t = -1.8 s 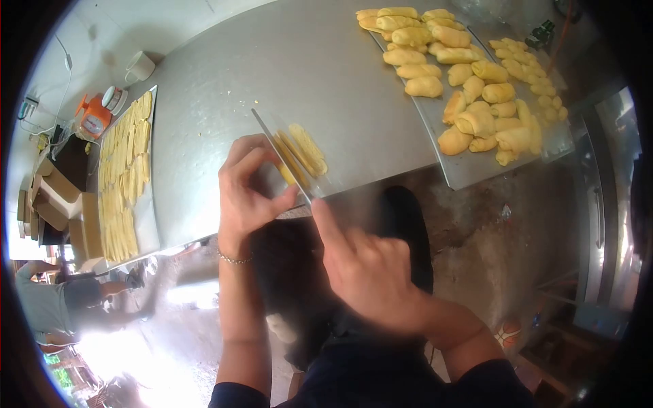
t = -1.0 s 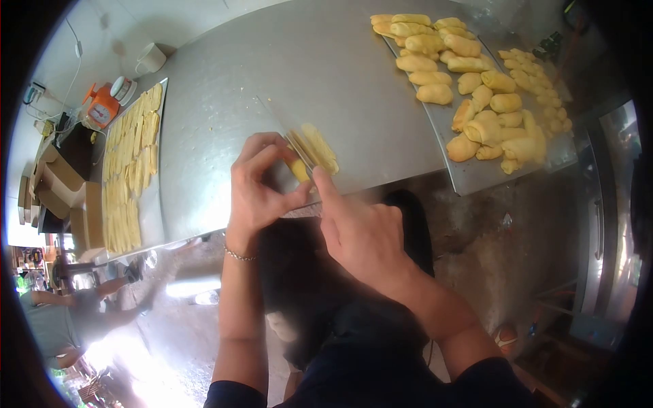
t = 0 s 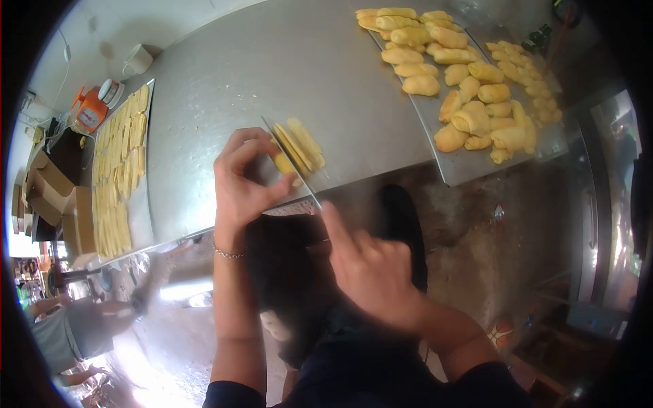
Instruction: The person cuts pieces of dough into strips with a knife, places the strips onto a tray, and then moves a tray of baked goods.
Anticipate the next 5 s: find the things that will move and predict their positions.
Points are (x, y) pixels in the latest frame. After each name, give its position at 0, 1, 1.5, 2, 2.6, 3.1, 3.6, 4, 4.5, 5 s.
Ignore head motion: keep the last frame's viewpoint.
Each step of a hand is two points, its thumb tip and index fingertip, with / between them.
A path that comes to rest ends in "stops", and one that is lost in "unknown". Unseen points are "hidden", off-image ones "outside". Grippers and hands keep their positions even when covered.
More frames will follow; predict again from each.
black-handled knife: (309, 191) (310, 195) (281, 159) (305, 190) (312, 197) (304, 189) (290, 168) (291, 167) (322, 205) (305, 204)
right hand: (335, 244)/(327, 199) (341, 257)/(329, 211) (313, 221)/(302, 173) (335, 248)/(321, 204) (342, 255)/(330, 211) (336, 247)/(322, 201) (318, 222)/(306, 177) (319, 216)/(311, 173) (354, 255)/(343, 216) (337, 257)/(320, 216)

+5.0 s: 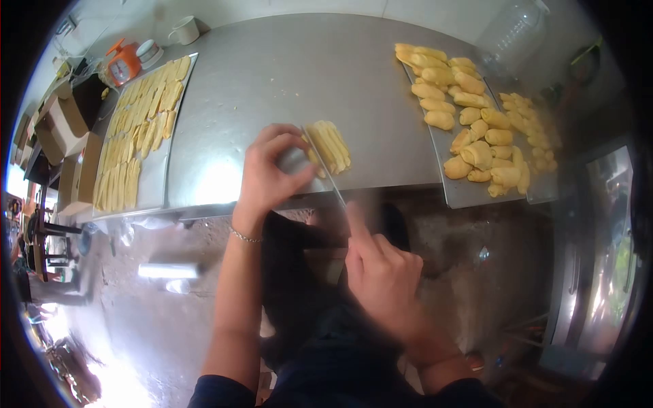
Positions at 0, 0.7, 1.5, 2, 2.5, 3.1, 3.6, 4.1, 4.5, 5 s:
black-handled knife: (338, 192) (322, 164) (338, 190) (327, 171) (320, 157) (324, 165) (375, 230) (386, 90) (372, 90) (370, 92)
thin bread slice: hidden hidden hidden hidden hidden (314, 159) (312, 157) (292, 153) (153, 176) (143, 179)
left hand: (310, 164)/(302, 148) (308, 163)/(303, 148) (310, 164)/(303, 148) (310, 164)/(304, 150) (310, 163)/(304, 151) (309, 164)/(302, 152) (305, 157)/(297, 140) (291, 164)/(283, 142) (151, 182)/(149, 176) (144, 196)/(145, 194)
right hand: (355, 246)/(351, 203) (336, 221)/(335, 173) (358, 248)/(352, 205) (343, 229)/(341, 183) (334, 216)/(334, 170) (340, 224)/(340, 182) (413, 285)/(416, 246) (394, 114)/(399, 90) (385, 119)/(387, 96) (385, 119)/(388, 98)

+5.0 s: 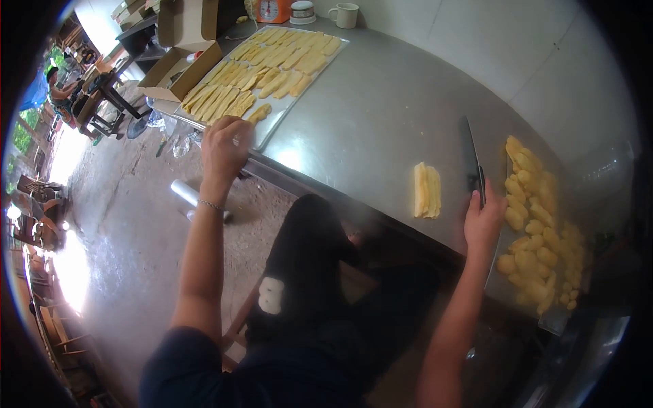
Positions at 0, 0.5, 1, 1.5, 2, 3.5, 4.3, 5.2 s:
thin bread slice: hidden hidden (421, 183) (429, 185) (276, 111) hidden hidden hidden
left hand: (246, 129)/(248, 127) (245, 123)/(244, 118) (429, 205)/(409, 194) (427, 194)/(416, 187) (271, 121)/(267, 120) (243, 121)/(239, 113) (250, 118)/(242, 111) (355, 128)/(338, 115)

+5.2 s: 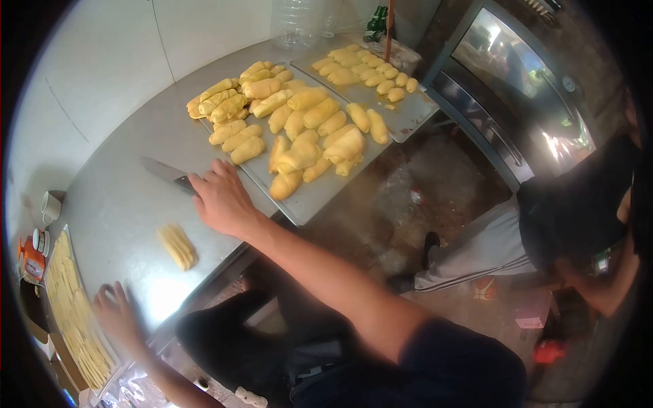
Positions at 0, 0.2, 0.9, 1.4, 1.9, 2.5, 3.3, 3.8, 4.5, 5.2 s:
black-handled knife: (182, 180) (181, 180) (181, 181) (180, 180) (180, 180) (187, 195) stops
gray metal baking tray: (284, 134) (284, 134) (284, 134) (284, 134) (284, 134) (284, 134) (271, 108) (226, 86) (225, 95) (304, 106)
pile of golden bread rolls: (285, 122) (285, 122) (285, 122) (285, 122) (285, 122) (285, 122) (283, 96) (198, 77) (188, 89) (195, 108)
right hand: (197, 198)/(194, 176) (197, 198)/(194, 176) (198, 200)/(195, 177) (197, 200)/(195, 176) (197, 200)/(195, 178) (376, 183)/(395, 165) (345, 112)/(345, 112) (304, 43)/(305, 53) (317, 47)/(317, 55) (503, 90)/(462, 73)

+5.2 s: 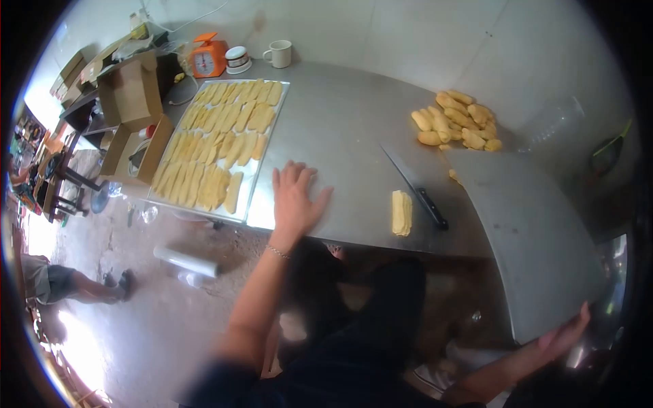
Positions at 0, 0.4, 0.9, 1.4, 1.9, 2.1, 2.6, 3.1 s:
gray metal baking tray: (531, 233) (443, 178) (345, 131) (342, 129) (342, 137) stops
left hand: (326, 190)/(313, 173) (300, 245)/(296, 234) (265, 267)/(263, 258) (240, 254)/(235, 247) (236, 197)/(230, 186) (233, 200)/(228, 189) (222, 199)/(217, 189) (224, 238)/(220, 234)
right hand: (586, 302)/(582, 283) (524, 221)/(523, 215) (356, 179)/(349, 184) (349, 180)/(344, 177) (374, 268)/(366, 257) (381, 292)/(376, 283) (385, 293)/(381, 287) (372, 290)/(370, 282)

